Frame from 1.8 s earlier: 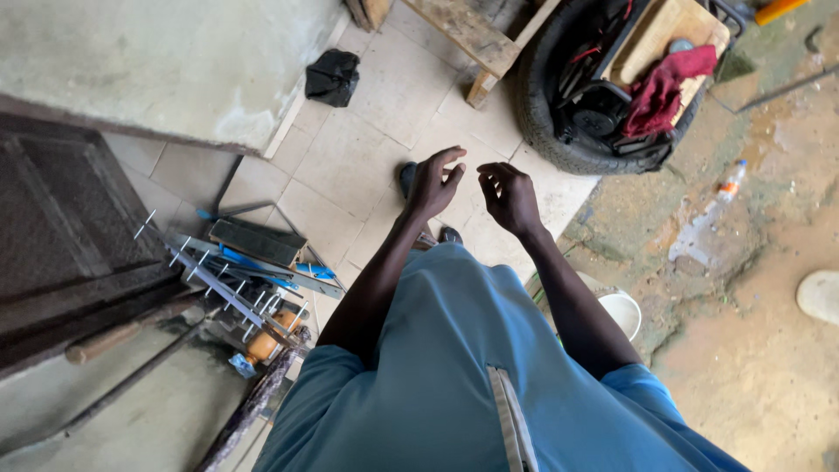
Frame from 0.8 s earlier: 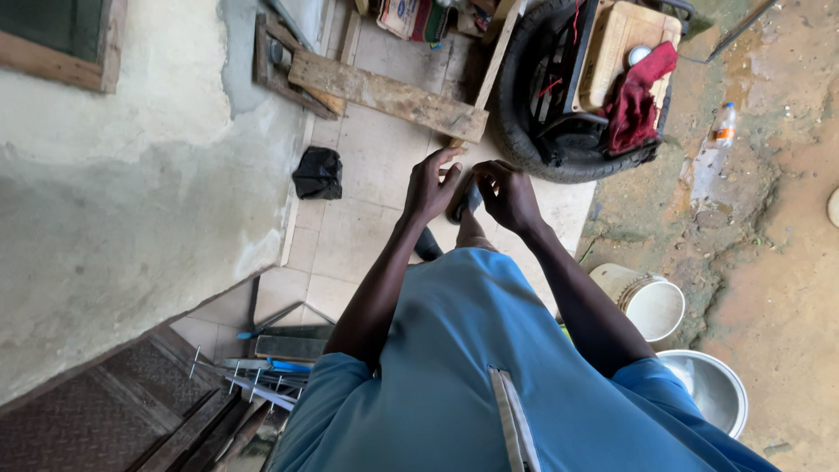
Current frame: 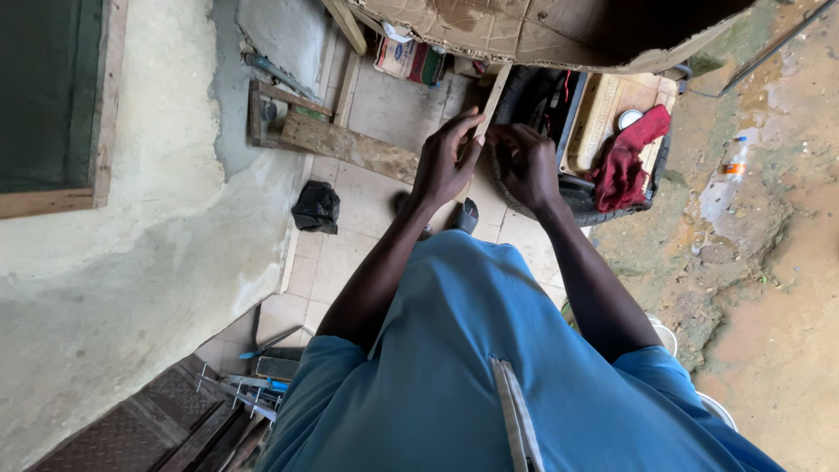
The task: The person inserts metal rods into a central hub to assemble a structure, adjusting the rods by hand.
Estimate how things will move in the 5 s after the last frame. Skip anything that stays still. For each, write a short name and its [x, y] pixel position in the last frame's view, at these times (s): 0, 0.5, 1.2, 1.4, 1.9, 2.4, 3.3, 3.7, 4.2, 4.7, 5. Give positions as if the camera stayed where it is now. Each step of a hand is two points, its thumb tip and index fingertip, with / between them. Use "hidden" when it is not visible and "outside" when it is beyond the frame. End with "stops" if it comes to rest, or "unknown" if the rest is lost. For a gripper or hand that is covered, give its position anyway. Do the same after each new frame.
left hand: [478, 139]/[480, 116] [484, 100]/[483, 74] [488, 73]/[474, 41] [486, 74]/[471, 41] [493, 65]/[479, 37] [488, 56]/[482, 35] [485, 53]/[481, 49] [443, 95]/[443, 84] [341, 233]/[342, 206] [182, 378]/[170, 357] [140, 420]/[136, 408]
right hand: [500, 148]/[491, 132] [507, 100]/[502, 86] [487, 58]/[484, 21] [490, 54]/[487, 10] [495, 44]/[494, 32] [497, 56]/[494, 40] [505, 69]/[510, 72] [468, 141]/[473, 141] [405, 244]/[403, 232] [290, 326]/[270, 313] [139, 414]/[127, 405]

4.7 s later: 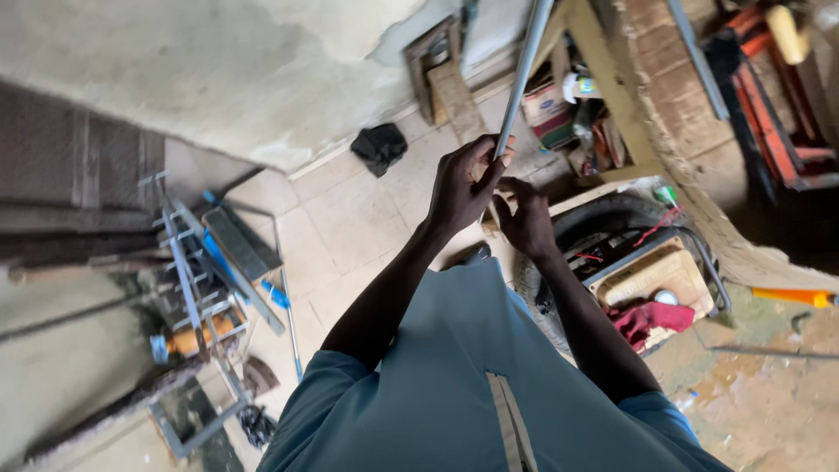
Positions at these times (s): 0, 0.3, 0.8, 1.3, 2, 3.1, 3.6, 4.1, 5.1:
thin grey metal rod: [522, 79] [399, 95] [265, 163] [186, 204] [134, 257] [155, 225] [168, 230] [181, 235] [207, 245]
left hand: [505, 158]/[509, 141] [406, 164]/[405, 154] [296, 185]/[292, 173] [241, 209]/[226, 198] [235, 237]/[200, 236] [194, 243]/[175, 243] [199, 245]/[182, 248] [204, 242]/[189, 245] [210, 247]/[196, 251]
right hand: [495, 200]/[495, 181] [428, 158]/[426, 145] [237, 177]/[238, 165] [169, 221]/[163, 214] [172, 245]/[159, 248] [202, 207]/[188, 222] [207, 217]/[200, 229] [218, 223]/[210, 234] [268, 245]/[257, 245]

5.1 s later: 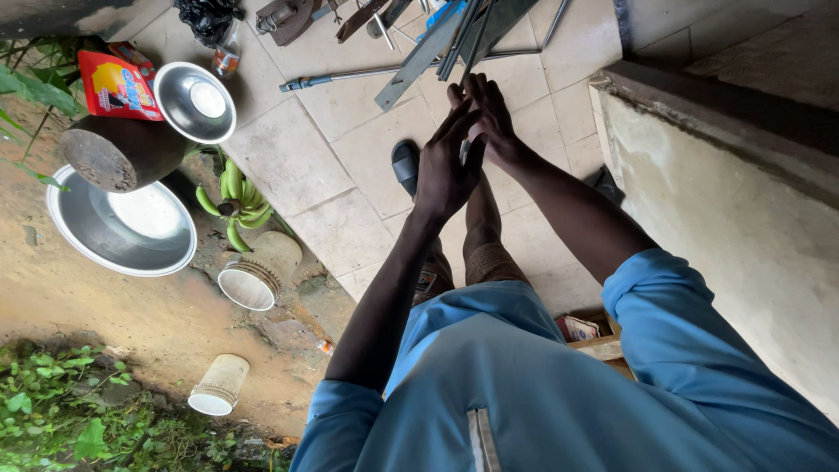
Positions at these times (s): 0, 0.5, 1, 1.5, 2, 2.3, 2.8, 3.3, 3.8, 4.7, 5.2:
thin grey metal rod: [480, 37] [480, 46] [474, 52] [486, 47] [481, 43] [483, 39] [521, 15] [521, 15] [521, 15] hidden hidden
left hand: [482, 141]/[479, 106] [477, 146]/[470, 114] [472, 141]/[463, 111] [461, 143]/[457, 115] [455, 141]/[449, 116] [460, 140]/[455, 113] [473, 155]/[471, 122] [520, 211]/[516, 172] [569, 207]/[578, 162] [597, 260]/[634, 237] [505, 393]/[527, 378]
right hand: [456, 117]/[459, 98] [474, 98]/[467, 77] [469, 101]/[463, 80] [484, 86]/[482, 70] [482, 62]/[479, 51] [485, 90]/[480, 53] [492, 118]/[494, 93] [564, 167]/[574, 134] [655, 231]/[691, 202] [591, 345]/[621, 338] [486, 436]/[504, 435]

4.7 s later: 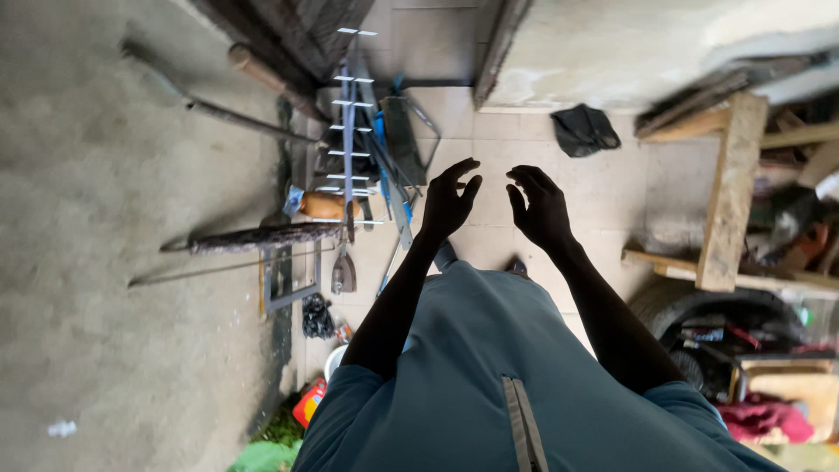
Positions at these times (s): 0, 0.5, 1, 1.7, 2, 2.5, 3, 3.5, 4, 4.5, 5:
left hand: [479, 177]/[477, 160] [569, 240]/[572, 225] [645, 324]/[650, 309] [718, 361]/[724, 351] [716, 358]/[719, 349] [744, 355]/[746, 345] [823, 346]/[827, 338] outside outside outside outside
right hand: [510, 188]/[509, 175] [584, 260]/[587, 249] [659, 353]/[667, 343] [738, 399]/[754, 393] [738, 391]/[756, 385] [769, 388]/[783, 380] [838, 375]/outside outside outside outside [820, 314]/[838, 312]

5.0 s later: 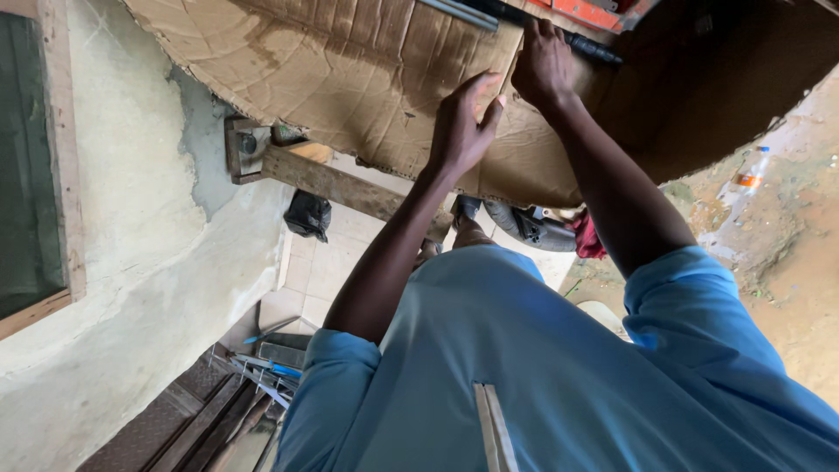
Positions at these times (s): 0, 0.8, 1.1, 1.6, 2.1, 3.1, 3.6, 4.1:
black metal pipe with bracket head: [527, 20] [514, 28] [514, 33] [528, 55] [429, 154] outside outside outside
left hand: [501, 100]/[497, 75] [510, 112]/[506, 88] [507, 113]/[504, 91] [502, 118]/[500, 99] [458, 130]/[458, 121] [211, 372]/[218, 350] [182, 445]/[181, 422] outside/[182, 465]
right hand: [519, 61]/[528, 29] [532, 47]/[539, 32] [537, 60]/[544, 44] [539, 91]/[550, 67] [498, 112]/[517, 106] [289, 348]/[284, 331] [276, 384]/[255, 373] [258, 406]/[242, 404]

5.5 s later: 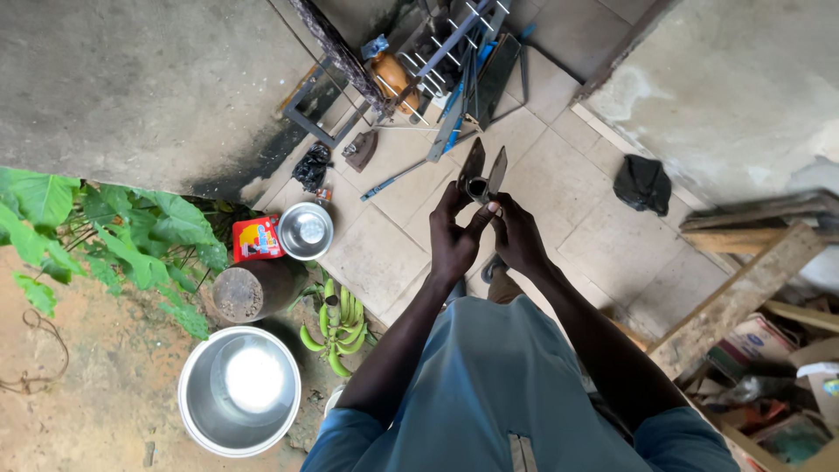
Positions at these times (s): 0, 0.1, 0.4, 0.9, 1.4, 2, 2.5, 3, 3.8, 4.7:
black metal pipe with bracket head: [481, 191] [475, 186] [471, 169] [477, 156] [473, 117] [491, 63] [513, 68] [490, 58] [480, 61] [466, 88]
left hand: [497, 206]/[483, 187] [487, 197]/[474, 179] [477, 179]/[461, 162] [478, 166]/[467, 143] [473, 142]/[467, 112] [489, 100]/[482, 66] [515, 104]/[504, 81] [499, 103]/[489, 86] [481, 98]/[475, 84] [477, 106]/[471, 94]
right hand: [494, 216]/[490, 197] [486, 210]/[484, 190] [485, 184]/[487, 163] [499, 147]/[500, 77] [496, 126]/[474, 77] [509, 96]/[514, 68] [527, 92]/[524, 75] [504, 87]/[499, 70] [492, 84]/[490, 67] [469, 119]/[461, 113]

